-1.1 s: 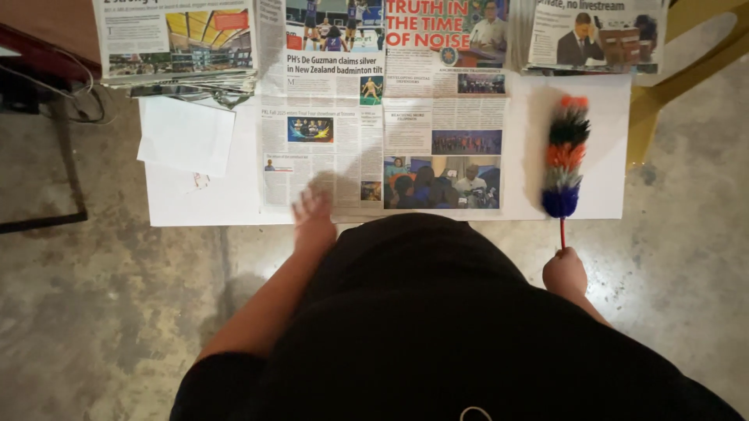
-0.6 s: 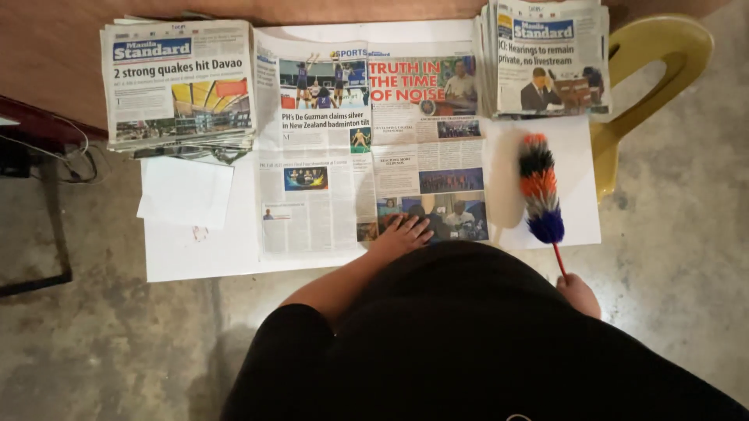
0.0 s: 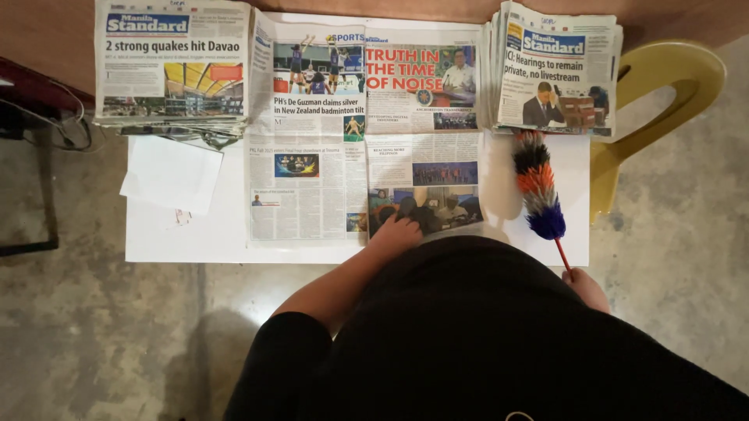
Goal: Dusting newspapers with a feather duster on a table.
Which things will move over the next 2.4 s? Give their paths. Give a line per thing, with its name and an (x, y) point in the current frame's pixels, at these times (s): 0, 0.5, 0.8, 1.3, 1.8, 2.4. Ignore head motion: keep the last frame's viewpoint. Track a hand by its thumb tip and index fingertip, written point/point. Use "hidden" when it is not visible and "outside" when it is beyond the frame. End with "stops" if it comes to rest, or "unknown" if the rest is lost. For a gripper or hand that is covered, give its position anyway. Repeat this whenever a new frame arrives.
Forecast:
newspaper pages with red headline: (423, 134) (424, 129) (428, 127) (430, 127) (431, 124) (428, 117)
left hand: (412, 237)/(411, 236) (409, 218)/(403, 218) (424, 222)/(420, 221) (425, 217)/(412, 215) (416, 189)/(412, 199) (400, 186)/(387, 193)

